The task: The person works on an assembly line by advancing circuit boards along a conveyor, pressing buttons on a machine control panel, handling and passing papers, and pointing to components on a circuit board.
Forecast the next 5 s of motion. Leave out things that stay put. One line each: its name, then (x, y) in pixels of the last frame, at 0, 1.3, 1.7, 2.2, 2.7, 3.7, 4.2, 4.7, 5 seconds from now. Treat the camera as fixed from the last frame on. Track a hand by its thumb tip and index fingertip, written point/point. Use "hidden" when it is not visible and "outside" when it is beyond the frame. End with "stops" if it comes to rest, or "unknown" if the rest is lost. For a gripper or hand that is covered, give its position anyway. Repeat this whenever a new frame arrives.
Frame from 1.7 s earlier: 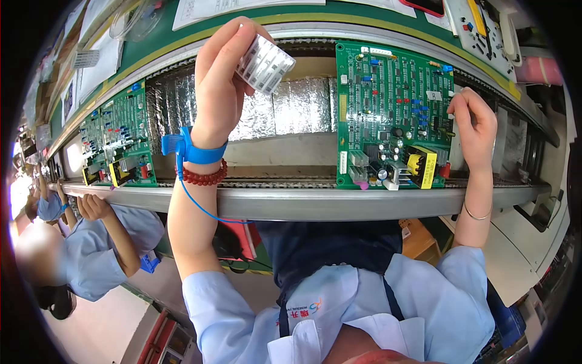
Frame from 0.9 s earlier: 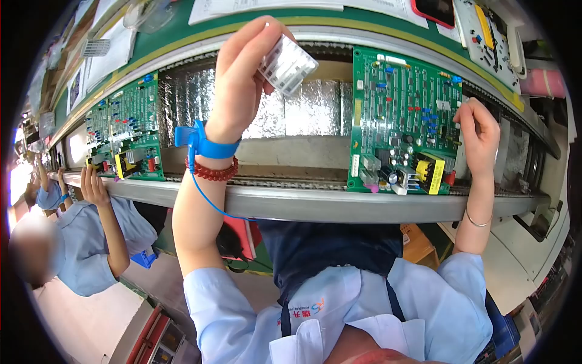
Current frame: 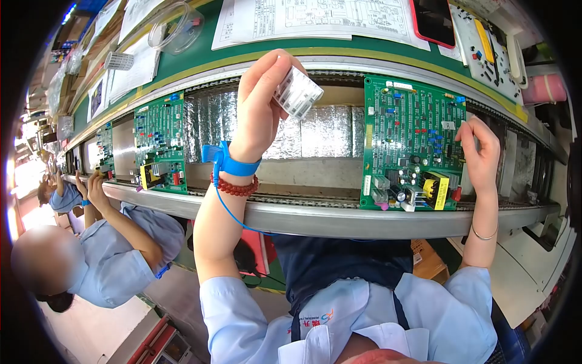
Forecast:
silver finned heat sink: (297, 94) (293, 93) (292, 93) (292, 94) (292, 95) (276, 77) (332, 265) (380, 255) (377, 246)
green circuit board with yellow transformer: hidden (417, 143) (418, 144) (419, 144) (410, 143) (382, 146) stops
left hand: (279, 58)/(296, 84) (276, 58)/(296, 79) (272, 59)/(290, 82) (275, 60)/(290, 83) (274, 60)/(295, 78) (251, 41)/(270, 48) (311, 253)/(323, 247) (370, 252)/(369, 256) (365, 244)/(366, 245)

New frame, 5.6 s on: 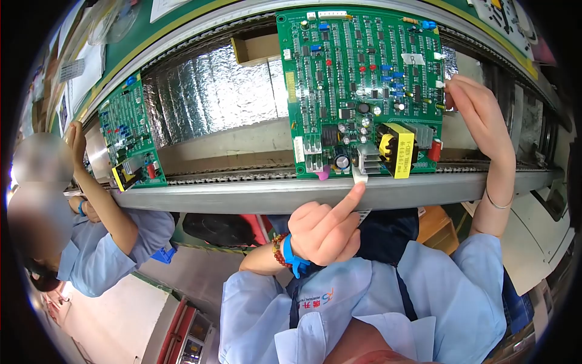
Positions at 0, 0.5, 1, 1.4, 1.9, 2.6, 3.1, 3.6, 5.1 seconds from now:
silver finned heat sink: (363, 216) (365, 213) (374, 213) (355, 201) (367, 219) hidden hidden hidden hidden
green circuit board with yellow transformer: (362, 92) (366, 91) (372, 85) (374, 85) (375, 85) (372, 85) (373, 84) (373, 85) (362, 89)
left hand: (345, 221)/(349, 213) (348, 218)/(351, 211) (353, 219)/(358, 213) (343, 209)/(338, 206) (347, 222)/(349, 220) (339, 208)/(329, 212) (340, 205)/(329, 211) (339, 206)/(326, 212) (339, 208)/(324, 215)
right hand: (452, 91)/(451, 96) (452, 90)/(452, 98) (454, 88)/(455, 101) (453, 88)/(454, 101) (454, 87)/(455, 102) (417, 206)/(412, 208) (406, 201)/(406, 214) (403, 203)/(405, 217) unknown

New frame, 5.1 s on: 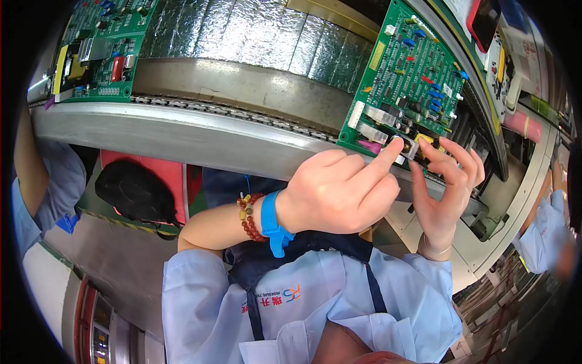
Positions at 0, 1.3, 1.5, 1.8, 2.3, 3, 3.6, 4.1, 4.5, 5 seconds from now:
silver finned heat sink: hidden (390, 211) (397, 219) (407, 215) (410, 204) (417, 210) (409, 222) (409, 232) (405, 231) (404, 229)
green circuit board with yellow transformer: (409, 86) (406, 94) (406, 94) (406, 94) (409, 94) (403, 95) (404, 123) (390, 139) stops
left hand: (374, 179)/(365, 183) (381, 214)/(385, 206) (383, 220)/(394, 215) (395, 215)/(407, 211) (405, 200)/(407, 200) (410, 207)/(417, 204) (400, 217)/(405, 219) (407, 233)/(402, 222) (399, 226)/(402, 228) (397, 225)/(401, 227)

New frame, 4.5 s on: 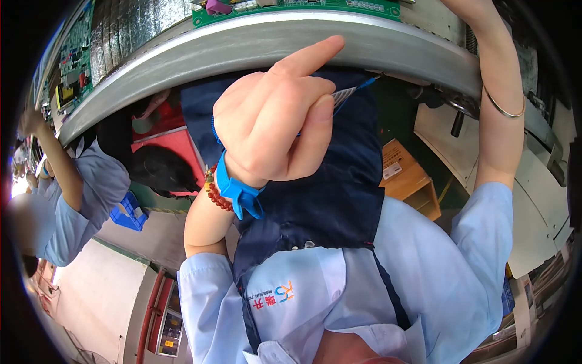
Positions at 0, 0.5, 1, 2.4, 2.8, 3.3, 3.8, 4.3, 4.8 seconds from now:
silver finned heat sink: (343, 96) (351, 100) (360, 105) (408, 59) (405, 66) (401, 74) (396, 82) (392, 66) (389, 65)
green circuit board with yellow transformer: (296, 5) (296, 4) (301, 4) outside outside outside outside outside outside
left hand: (319, 87)/(322, 87) (327, 92)/(330, 91) (334, 100)/(334, 95) (375, 60)/(381, 44) (378, 65)/(372, 50) (373, 70)/(373, 49) (376, 73)/(369, 55) (375, 73)/(370, 55) (368, 76)/(362, 57)
right hand: outside outside outside outside (413, 4)/outside outside (411, 3)/outside (416, 4)/outside (421, 2)/outside

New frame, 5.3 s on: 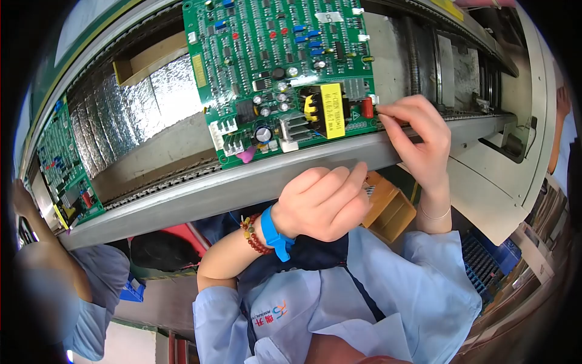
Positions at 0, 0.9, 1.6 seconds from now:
right hand: (387, 119)/(385, 107) (380, 89)/(381, 83) (382, 93)/(386, 83)

